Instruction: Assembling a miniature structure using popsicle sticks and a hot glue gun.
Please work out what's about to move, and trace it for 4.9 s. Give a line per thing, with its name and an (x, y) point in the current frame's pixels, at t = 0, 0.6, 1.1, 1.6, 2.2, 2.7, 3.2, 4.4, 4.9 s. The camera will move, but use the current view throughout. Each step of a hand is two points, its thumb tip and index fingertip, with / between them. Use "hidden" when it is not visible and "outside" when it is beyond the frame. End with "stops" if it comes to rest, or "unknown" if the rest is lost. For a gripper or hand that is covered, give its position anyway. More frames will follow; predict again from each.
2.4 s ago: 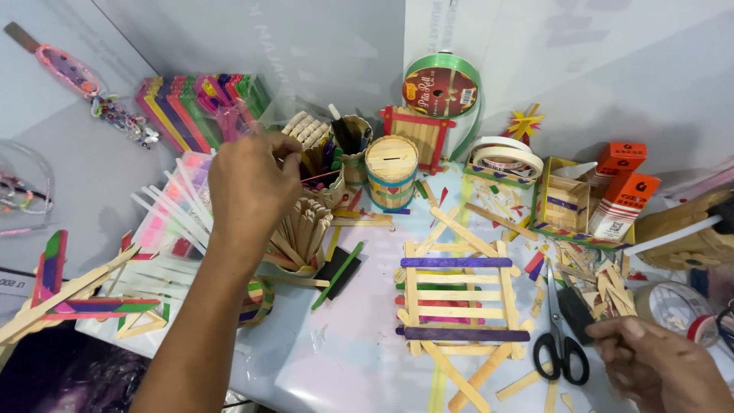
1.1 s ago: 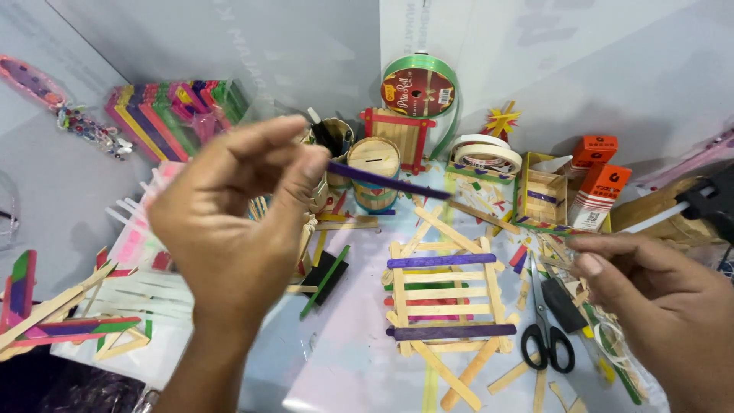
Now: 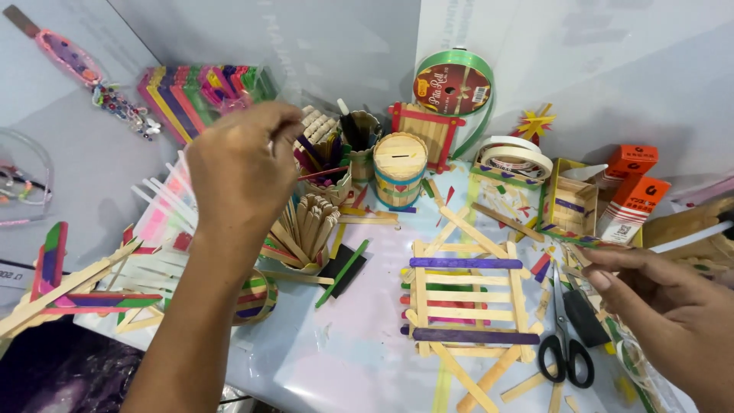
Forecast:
plain wooden popsicle stick: hidden hidden hidden (247, 207) (335, 163) (382, 164) (407, 184) stops
black hot glue gun: (727, 220) (727, 220) (727, 220) (727, 220) outside (704, 231) (611, 243) (463, 230) (468, 232)
left hand: (292, 126)/(300, 119) (264, 216)/(259, 216) (280, 223)/(273, 212) (197, 185)/(201, 177) (261, 152)/(255, 149) (321, 175)/(320, 167) (350, 192)/(347, 183) stops
right hand: (595, 273)/(585, 257) (606, 278)/(599, 262) (692, 268)/(687, 251) outside outside unknown

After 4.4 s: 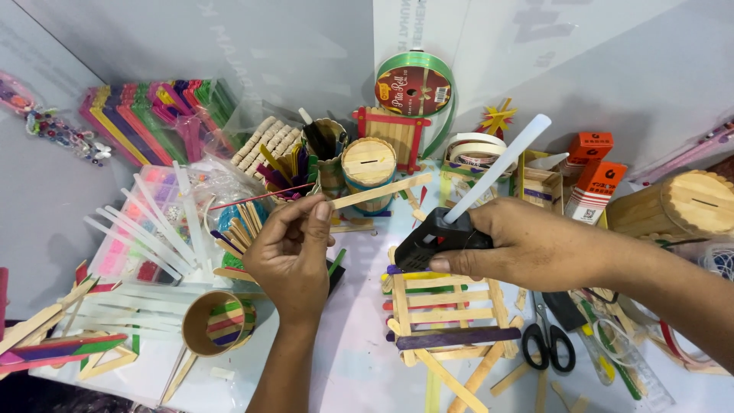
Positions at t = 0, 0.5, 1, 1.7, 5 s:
plain wooden popsicle stick: (378, 192) (376, 190) (376, 190) (378, 192) (438, 247)
black hot glue gun: (442, 237) (446, 239) (559, 232) (552, 235) outside
left hand: (320, 207)/(319, 197) (318, 205)/(318, 197) (318, 205)/(316, 197) (319, 205)/(316, 198) (376, 242)/(372, 234)
right hand: (436, 265)/(477, 272) (444, 265)/(484, 273) (549, 257)/(565, 287) (546, 259)/(584, 293) (694, 230)/(693, 201)

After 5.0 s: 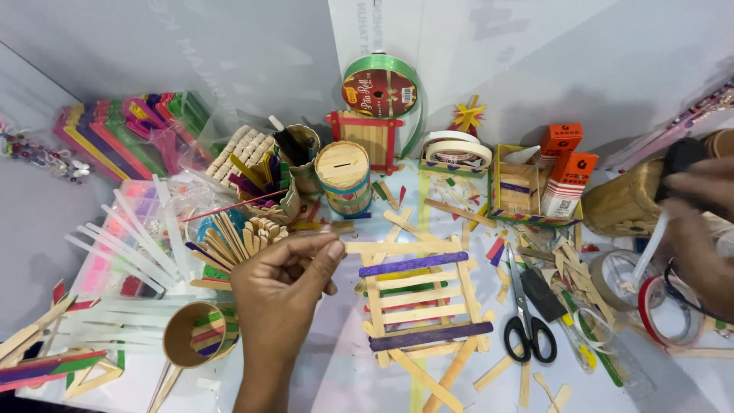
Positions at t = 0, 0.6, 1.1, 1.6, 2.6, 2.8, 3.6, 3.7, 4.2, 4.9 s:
plain wooden popsicle stick: (401, 247) (414, 248) (418, 254) (413, 259) stops
left hand: (339, 245)/(337, 238) (358, 252)/(355, 244) (362, 269)/(363, 250) (351, 268)/(352, 257) (359, 269)/(362, 268) (362, 272)/(362, 263) (365, 276)/(362, 262) (364, 275)/(360, 259) (359, 268)/(361, 272) (350, 258)/(357, 274)
right hand: (653, 216)/(650, 187) (469, 259)/(466, 241) (472, 256)/(469, 243) (473, 257)/(466, 245) (464, 263)/(457, 249) (464, 263)/(456, 251) (474, 249)/(469, 243) (473, 248)/(469, 247) (459, 250)/(459, 260) (463, 246)/(466, 262)

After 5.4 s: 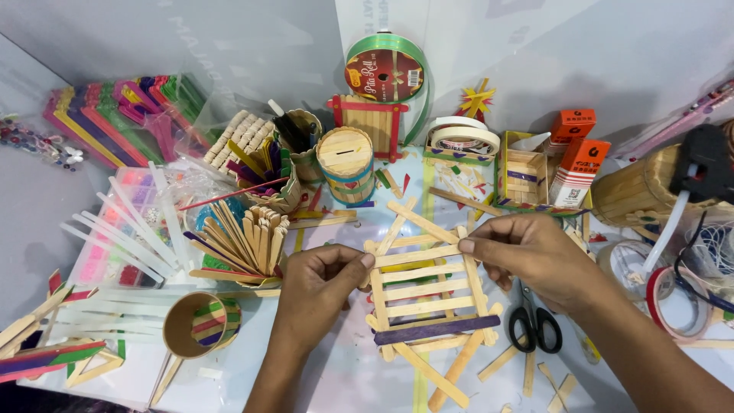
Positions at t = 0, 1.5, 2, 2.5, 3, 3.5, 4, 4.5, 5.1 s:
popsicle stick house structure: (428, 298) (428, 297) (428, 296) (429, 296) (429, 296) (429, 292) (429, 286) (424, 283) (424, 282)
plain wooden popsicle stick: (417, 256) (420, 255) (419, 255) (419, 255) (419, 254) (420, 252) (420, 243) (415, 242) (421, 241)
left hand: (370, 257)/(374, 272) (380, 258)/(371, 286) (380, 258)/(371, 287) (380, 258)/(370, 287) (379, 259)/(373, 286) (372, 252)/(373, 285) (373, 243)/(376, 267) (356, 238)/(366, 280) (279, 241)/(272, 234)
right hand: (462, 246)/(462, 256) (462, 245)/(464, 252) (461, 245)/(463, 253) (463, 247)/(463, 253) (461, 247)/(464, 253) (468, 241)/(472, 253) (469, 238)/(470, 243) (467, 235)/(471, 246) (532, 233)/(512, 247)

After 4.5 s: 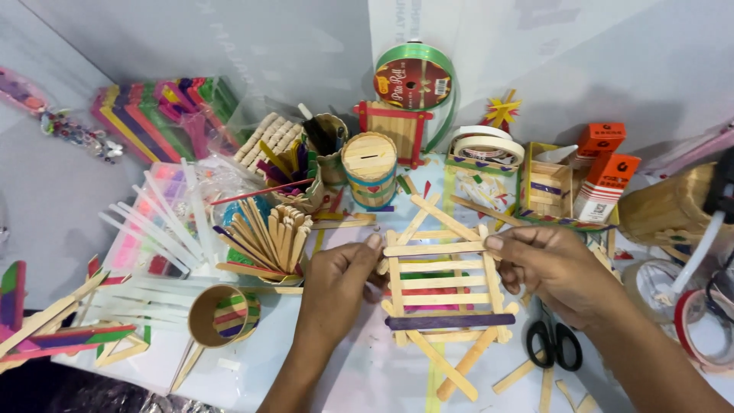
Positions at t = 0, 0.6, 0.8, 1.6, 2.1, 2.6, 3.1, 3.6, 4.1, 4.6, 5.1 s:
plain wooden popsicle stick: hidden hidden hidden (262, 235) (443, 246) (447, 236) (439, 224) (446, 216) (435, 193) (445, 200) (487, 261)
yellow utility knife: hidden hidden hidden hidden hidden hidden hidden (604, 317) (608, 304) (612, 292) (546, 286)
left hand: (379, 241)/(386, 284) (303, 240)/(297, 233) (295, 237)/(291, 232) (223, 209)/(197, 194) (411, 230)/(390, 213) (420, 214)/(397, 187) (441, 235)/(433, 223) (420, 266)/(431, 220) (425, 238)/(415, 220) (431, 244)/(430, 208) (461, 284)/(474, 250)
right hand: (488, 245)/(492, 256) (555, 247)/(534, 259) (574, 245)/(550, 257) (581, 238)/(561, 239) (463, 272)/(459, 245) (499, 276)/(493, 281) (543, 254)/(537, 254) (583, 296)/(564, 294) (582, 331)/(575, 290) (619, 322)/(621, 305) (562, 294)/(560, 234)

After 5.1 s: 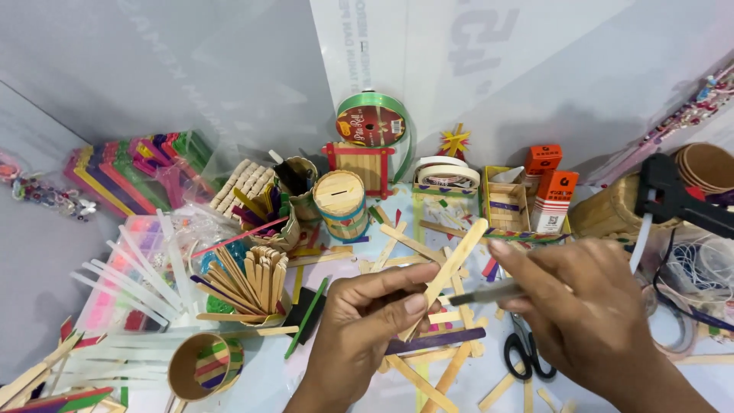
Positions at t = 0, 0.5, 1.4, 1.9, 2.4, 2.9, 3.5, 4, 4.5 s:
plain wooden popsicle stick: (445, 276) (444, 279) (446, 284) (445, 286) (439, 261) (456, 269) (389, 240) (409, 262) (361, 240)
yellow utility knife: (495, 293) (480, 276) (502, 256) (498, 258) (551, 213) (574, 216) (561, 294) (481, 292) (573, 305)
left hand: (423, 300)/(434, 267) (423, 302)/(437, 269) (424, 306)/(438, 275) (424, 306)/(438, 274) (423, 290)/(423, 258) (433, 295)/(432, 266) (402, 274)/(388, 244) (421, 292)/(406, 255) (378, 261)/(367, 259)
right hand: (512, 299)/(503, 246) (492, 284)/(486, 236) (517, 265)/(509, 216) (517, 261)/(504, 217) (534, 235)/(520, 218) (516, 228)/(508, 245) (510, 299)/(507, 298) (439, 308)/(448, 320) (553, 318)/(547, 321)

